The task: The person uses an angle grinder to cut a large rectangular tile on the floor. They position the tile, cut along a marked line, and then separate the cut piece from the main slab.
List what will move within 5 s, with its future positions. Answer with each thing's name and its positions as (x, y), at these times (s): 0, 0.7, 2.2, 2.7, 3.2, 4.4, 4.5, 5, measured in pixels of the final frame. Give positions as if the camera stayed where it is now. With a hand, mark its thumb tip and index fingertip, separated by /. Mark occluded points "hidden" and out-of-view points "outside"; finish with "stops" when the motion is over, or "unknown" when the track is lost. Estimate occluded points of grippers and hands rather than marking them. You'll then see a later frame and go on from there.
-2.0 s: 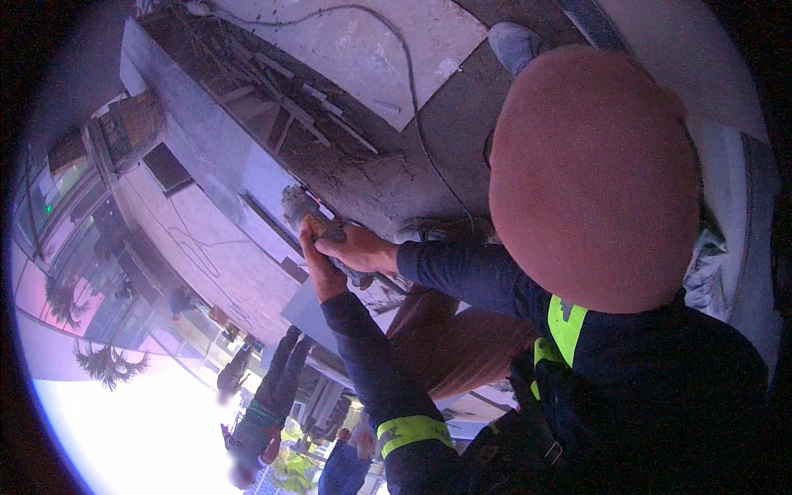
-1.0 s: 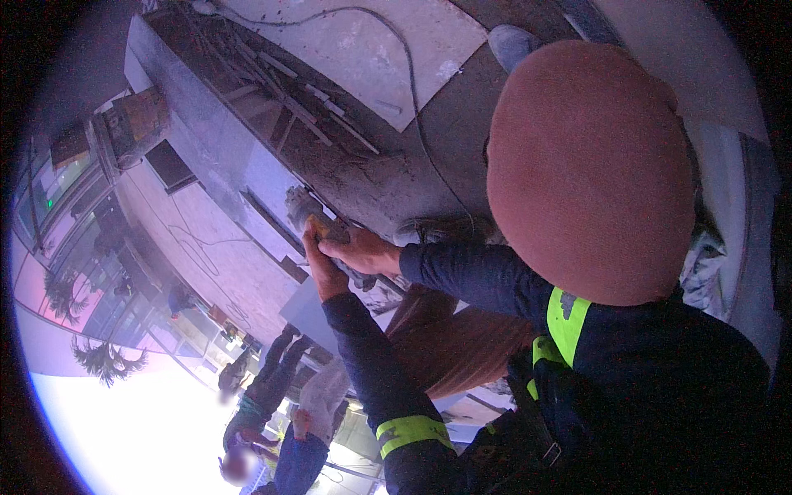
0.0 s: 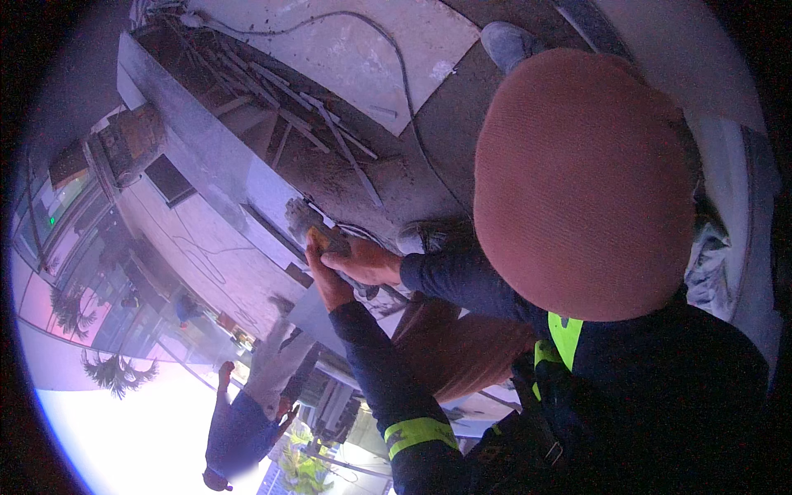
corded angle grinder: (317, 231) (318, 232) (275, 253) (293, 243) (339, 86) (393, 4) (395, 7) (394, 11)
left hand: (307, 241)/(324, 228) (307, 243)/(321, 229) (271, 280)/(292, 260) (268, 267)/(294, 245) (334, 214)/(312, 221) (366, 262)/(359, 249) (386, 274)/(381, 262) (402, 281)/(373, 263)
right hand: (327, 259)/(343, 252) (326, 260)/(349, 256) (314, 306)/(322, 262) (332, 294)/(337, 252) (360, 141)/(384, 113) (430, 40)/(436, 7) (433, 42)/(437, 9) (440, 48)/(441, 13)

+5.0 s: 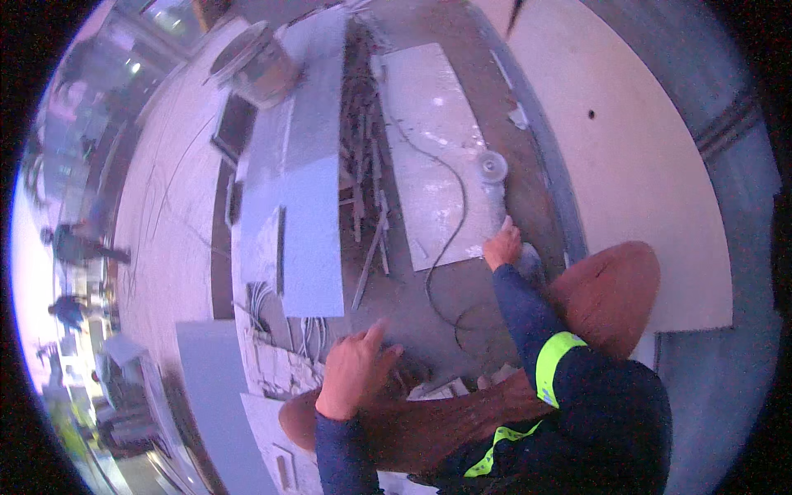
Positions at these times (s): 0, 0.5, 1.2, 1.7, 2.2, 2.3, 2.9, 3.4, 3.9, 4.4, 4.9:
left hand: (398, 352)/(385, 325) (422, 347)/(405, 316) (398, 349)/(380, 316) (393, 342)/(376, 310) (400, 331)/(381, 299) (398, 327)/(378, 298) (399, 325)/(381, 297) (395, 333)/(379, 302) (387, 346)/(369, 311) (391, 345)/(374, 310) (360, 333)/(344, 302)
right hand: (492, 238)/(510, 217) (366, 315)/(366, 298) (304, 305)/(300, 309) (357, 335)/(357, 341) (353, 302)/(352, 291) (354, 274)/(352, 256) (479, 192)/(474, 168) (480, 201)/(470, 184) (501, 140)/(499, 128) (542, 207)/(538, 202) (473, 179)/(449, 147)

